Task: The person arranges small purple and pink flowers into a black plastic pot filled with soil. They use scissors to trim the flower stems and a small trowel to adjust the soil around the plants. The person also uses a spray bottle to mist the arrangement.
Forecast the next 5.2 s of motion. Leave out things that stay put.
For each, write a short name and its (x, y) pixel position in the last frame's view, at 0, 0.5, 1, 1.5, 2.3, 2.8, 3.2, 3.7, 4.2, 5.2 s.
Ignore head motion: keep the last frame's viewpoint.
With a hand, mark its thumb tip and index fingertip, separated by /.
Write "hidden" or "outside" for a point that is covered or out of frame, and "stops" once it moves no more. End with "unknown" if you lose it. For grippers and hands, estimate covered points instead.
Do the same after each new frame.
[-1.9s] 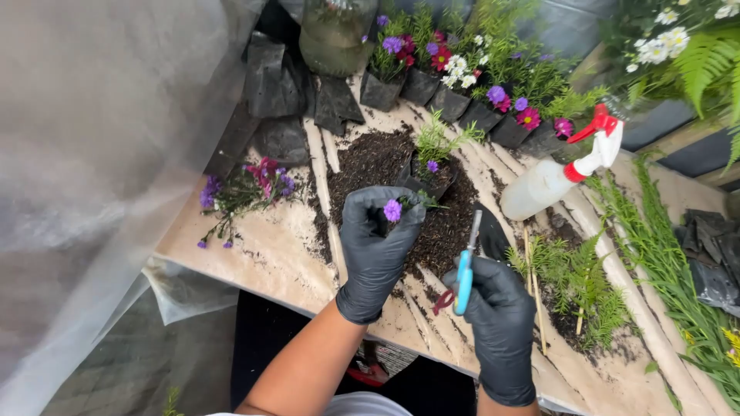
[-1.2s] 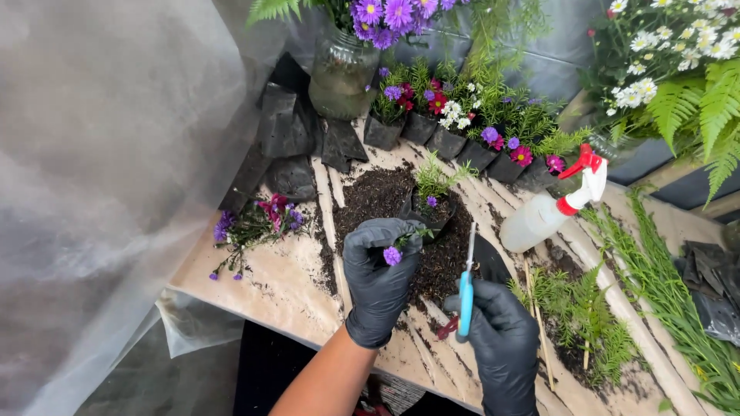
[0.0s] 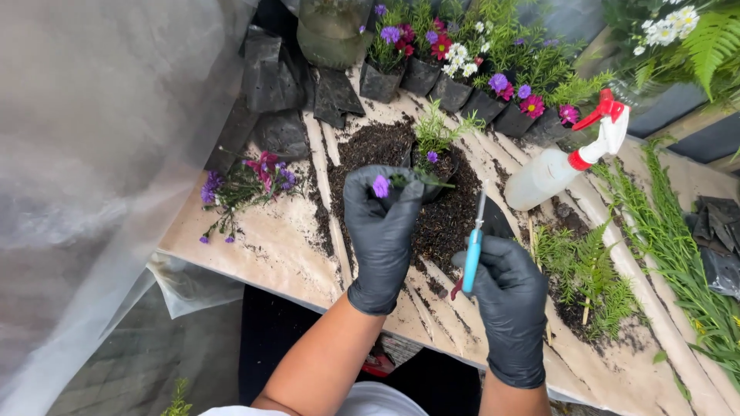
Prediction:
blue-handled scissors: (474, 245) (447, 258) (457, 254) (471, 243) (452, 244) (455, 244) (456, 242) (468, 246) (528, 269) (485, 269)
small purple flower with stem: (383, 186) (402, 210) (395, 215) (364, 177) (386, 188) (390, 188) (396, 184) (412, 184) (376, 158) (490, 292)
left hand: (420, 185)/(396, 177) (432, 199)/(410, 195) (423, 196)/(400, 200) (403, 180)/(386, 164) (427, 192)/(406, 183) (431, 191)/(411, 184) (434, 193)/(416, 181) (448, 193)/(431, 182) (413, 171)/(391, 146) (463, 297)/(461, 239)
right hand: (468, 261)/(474, 242) (444, 277)/(445, 256) (454, 267)/(455, 249) (464, 258)/(470, 239) (437, 263)/(451, 240) (443, 263)/(452, 238) (450, 263)/(452, 238) (460, 262)/(459, 247) (521, 279)/(537, 273) (470, 296)/(477, 267)

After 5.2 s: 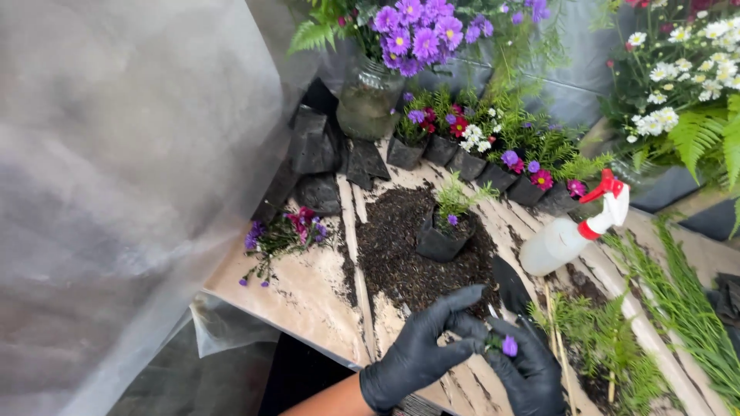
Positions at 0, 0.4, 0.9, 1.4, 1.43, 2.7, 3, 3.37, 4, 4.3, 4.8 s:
small purple flower with stem: (508, 346) (501, 359) (549, 292) (478, 208) (477, 208) (461, 206) (461, 210) (460, 210) (458, 218) stops
left hand: (481, 346)/(479, 291) (460, 348)/(457, 288) (394, 266)/(393, 240) (352, 261)/(360, 255) (352, 262)/(361, 256) (349, 274)/(355, 268) (349, 273)/(357, 268) (349, 272)/(356, 266) (348, 273)/(355, 267) stops
right hand: (488, 351)/(494, 322) (472, 357)/(472, 341) (522, 292)/(526, 287) (475, 218)/(482, 214) (475, 218)/(481, 215) (466, 221)/(468, 217) (466, 224)/(467, 222) (465, 219)/(466, 216) (464, 223)/(462, 218) stops

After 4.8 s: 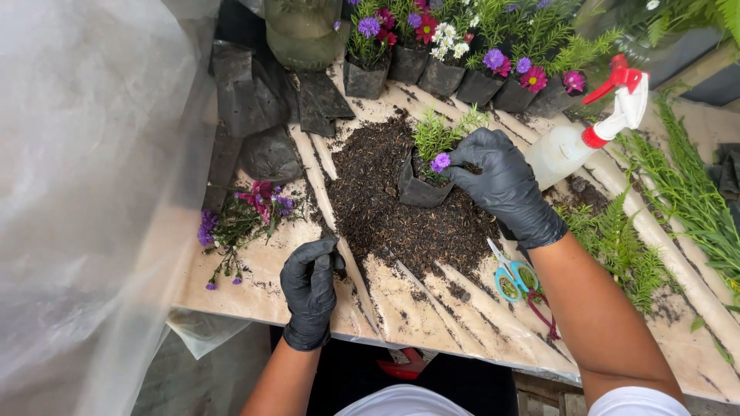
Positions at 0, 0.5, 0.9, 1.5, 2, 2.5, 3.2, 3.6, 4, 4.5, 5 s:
pink daisy with yellow center: (257, 198) (257, 198) (257, 198) (257, 198) (257, 198) (257, 198) (257, 198) (254, 194) (259, 183) (265, 169) (360, 167)
left hand: (323, 254)/(330, 246) (322, 256)/(330, 247) (323, 256)/(331, 248) (319, 251)/(329, 242) (324, 246)/(331, 230) (252, 280)/(263, 271) (212, 202)/(222, 209) (273, 244)/(250, 245) (241, 182)/(242, 190) (241, 170)/(252, 166) (340, 188)/(348, 147)
right hand: (448, 167)/(445, 160) (448, 171)/(445, 163) (444, 171)/(442, 165) (494, 184)/(491, 150) (471, 324)/(460, 316) (473, 321)/(465, 314) (471, 324)/(464, 317) (470, 325)/(465, 318) (471, 325)/(466, 318) (471, 323)/(465, 315) (476, 309)/(470, 296)

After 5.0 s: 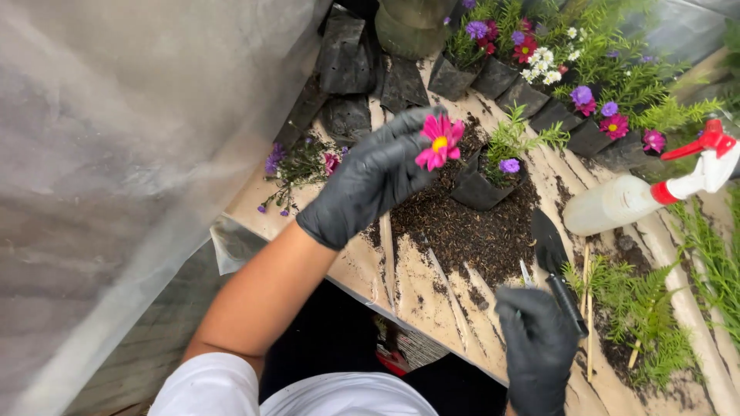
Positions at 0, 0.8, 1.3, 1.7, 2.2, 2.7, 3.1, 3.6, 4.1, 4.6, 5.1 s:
pink daisy with yellow center: (439, 142) (451, 223) (454, 262) (348, 224) (362, 195) (451, 214) (465, 215) (478, 204) (492, 220) (491, 235) (495, 240)
left hand: (425, 147)/(441, 117) (433, 234)/(447, 212) (448, 269)/(454, 254) (351, 233)/(343, 210) (366, 206)/(362, 180) (440, 220)/(435, 206) (449, 219)/(459, 200) (462, 211)/(475, 189) (479, 222)/(492, 203) (470, 232)/(487, 214) (489, 224)/(510, 220)
right hand: (502, 308)/(499, 294) (448, 242)/(442, 248) (444, 279)/(445, 265) (488, 327)/(483, 308) (492, 322)/(486, 309) (494, 280)/(514, 266) (476, 269)/(522, 192) (454, 256)/(473, 209) (491, 249)/(538, 210) (515, 276)/(524, 266) (515, 241)/(519, 232)

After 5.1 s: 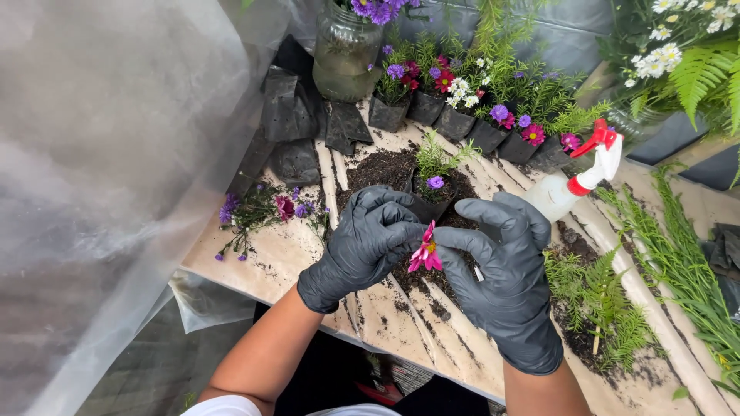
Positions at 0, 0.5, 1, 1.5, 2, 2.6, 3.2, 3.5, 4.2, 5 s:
pink daisy with yellow center: (427, 250) (429, 230) (451, 279) (507, 202) (461, 169) (457, 175) stops
left hand: (419, 236)/(433, 229) (413, 235)/(421, 221) (441, 284)/(444, 274) (383, 251)/(394, 235) (304, 261)/(317, 252) (302, 260)/(320, 257) stops
right hand: (439, 247)/(439, 238) (532, 241)/(535, 219) (452, 292)/(460, 268) (504, 203)/(510, 197) (467, 174)/(461, 163) (478, 182)/(458, 169) (458, 180)/(452, 171) stops

